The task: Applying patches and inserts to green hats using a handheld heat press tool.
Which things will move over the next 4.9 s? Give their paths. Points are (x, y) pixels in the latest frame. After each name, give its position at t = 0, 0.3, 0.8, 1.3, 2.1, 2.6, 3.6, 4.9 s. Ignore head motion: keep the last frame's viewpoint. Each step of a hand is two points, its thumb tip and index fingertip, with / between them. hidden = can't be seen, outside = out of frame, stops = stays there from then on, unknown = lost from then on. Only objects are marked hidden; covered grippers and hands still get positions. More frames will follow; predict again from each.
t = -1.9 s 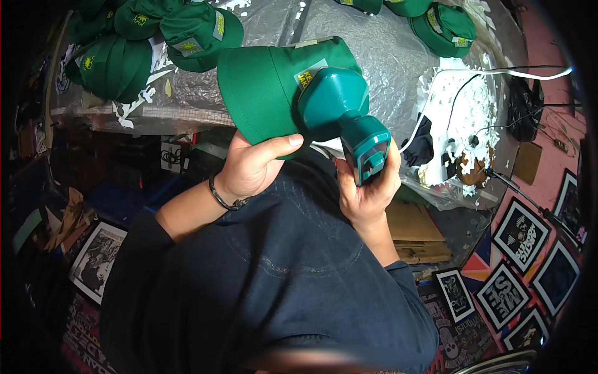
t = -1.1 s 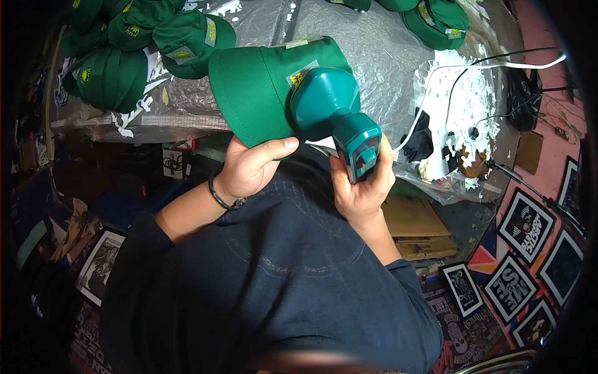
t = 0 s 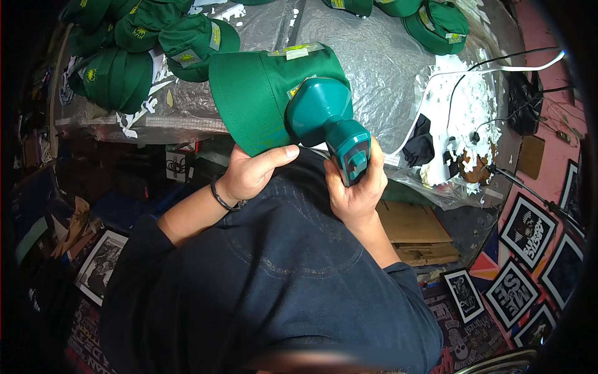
green bucket hat with yellow patches: (271, 97) (270, 97) (270, 96) (270, 96) (264, 90) (240, 75) (239, 77) (253, 75)
teal handheld heat press iron: (330, 125) (328, 128) (327, 127) (325, 126) (321, 123) (300, 107) (291, 100) (303, 74)

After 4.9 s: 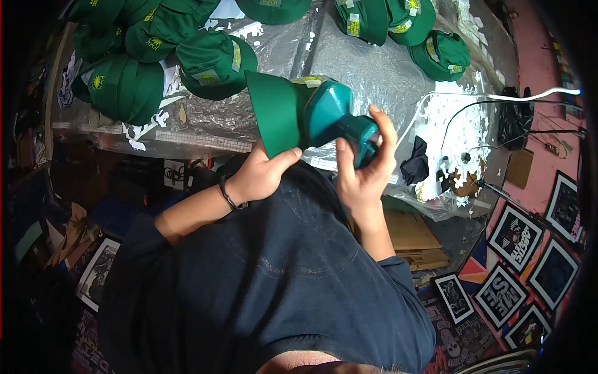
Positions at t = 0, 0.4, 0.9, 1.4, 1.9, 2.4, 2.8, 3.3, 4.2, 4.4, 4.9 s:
teal handheld heat press iron: (342, 123) (343, 128) (341, 129) (341, 128) (341, 125) (342, 126) (341, 126) (340, 126) (336, 128) (336, 127) (372, 130)
left hand: (297, 153)/(306, 141) (302, 161)/(314, 146) (302, 162)/(314, 145) (302, 163)/(313, 145) (303, 161)/(314, 144) (303, 159)/(314, 142) (302, 160)/(313, 144) (304, 160)/(312, 145) (302, 160)/(310, 141) (301, 161)/(309, 142) (283, 134)/(294, 118)
right hand: (343, 136)/(378, 109) (341, 143)/(375, 116) (338, 144)/(374, 116) (340, 143)/(374, 114) (341, 141)/(374, 112) (341, 140)/(375, 114) (338, 139)/(374, 114) (338, 139)/(373, 114) (335, 140)/(368, 115) (334, 140)/(366, 114) (382, 126)/(397, 105)

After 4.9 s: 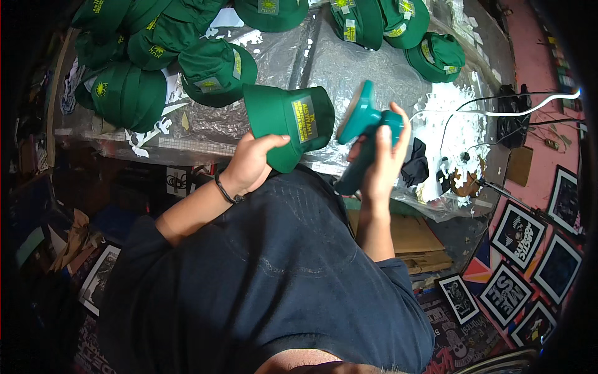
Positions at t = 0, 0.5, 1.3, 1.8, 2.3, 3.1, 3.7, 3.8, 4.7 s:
green bucket hat with yellow patches: (289, 122) (283, 111) (283, 111) (283, 112) (283, 110) (286, 109) stops
teal handheld heat press iron: (368, 131) (331, 138) (330, 139) (329, 139) (329, 139) (333, 140) stops
right hand: (378, 126)/(392, 105) (329, 156)/(364, 126) (329, 155)/(362, 128) (330, 154)/(360, 128) (331, 153)/(360, 127) (333, 154)/(363, 130) stops

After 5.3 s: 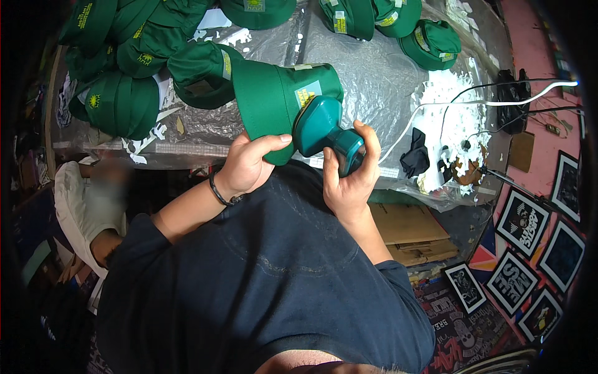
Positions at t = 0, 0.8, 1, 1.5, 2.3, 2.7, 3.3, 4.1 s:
green bucket hat with yellow patches: (279, 106) (289, 111) (284, 110) (261, 113) (259, 104) (291, 112) (278, 132) (305, 141)
teal handheld heat press iron: (328, 134) (344, 128) (344, 125) (387, 101) (382, 104) stops
left hand: (282, 136)/(294, 116) (290, 156)/(302, 148) (287, 147)/(297, 138) (228, 128)/(243, 106) (292, 149)/(288, 153) (322, 160)/(323, 143) (248, 138)/(270, 121) (292, 170)/(309, 145)
right hand: (330, 148)/(360, 123) (341, 144)/(379, 117) (342, 138)/(371, 110) (376, 116)/(388, 99) (363, 120)/(376, 98) (294, 146)/(281, 117) (308, 173)/(293, 161) (313, 207)/(307, 202)

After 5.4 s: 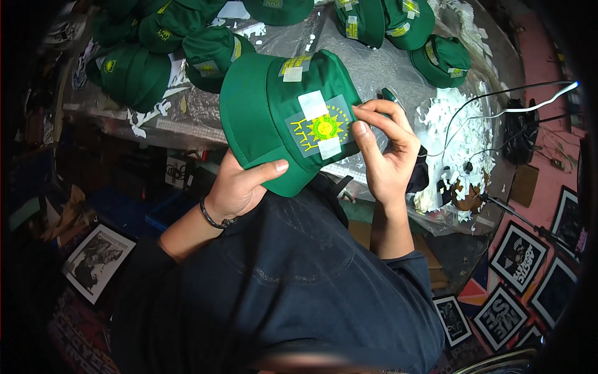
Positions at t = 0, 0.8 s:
green bucket hat with yellow patches: (292, 118) (268, 92)
left hand: (282, 164)/(287, 129) (243, 121)/(262, 100)
right hand: (355, 127)/(356, 111) (337, 99)/(341, 101)

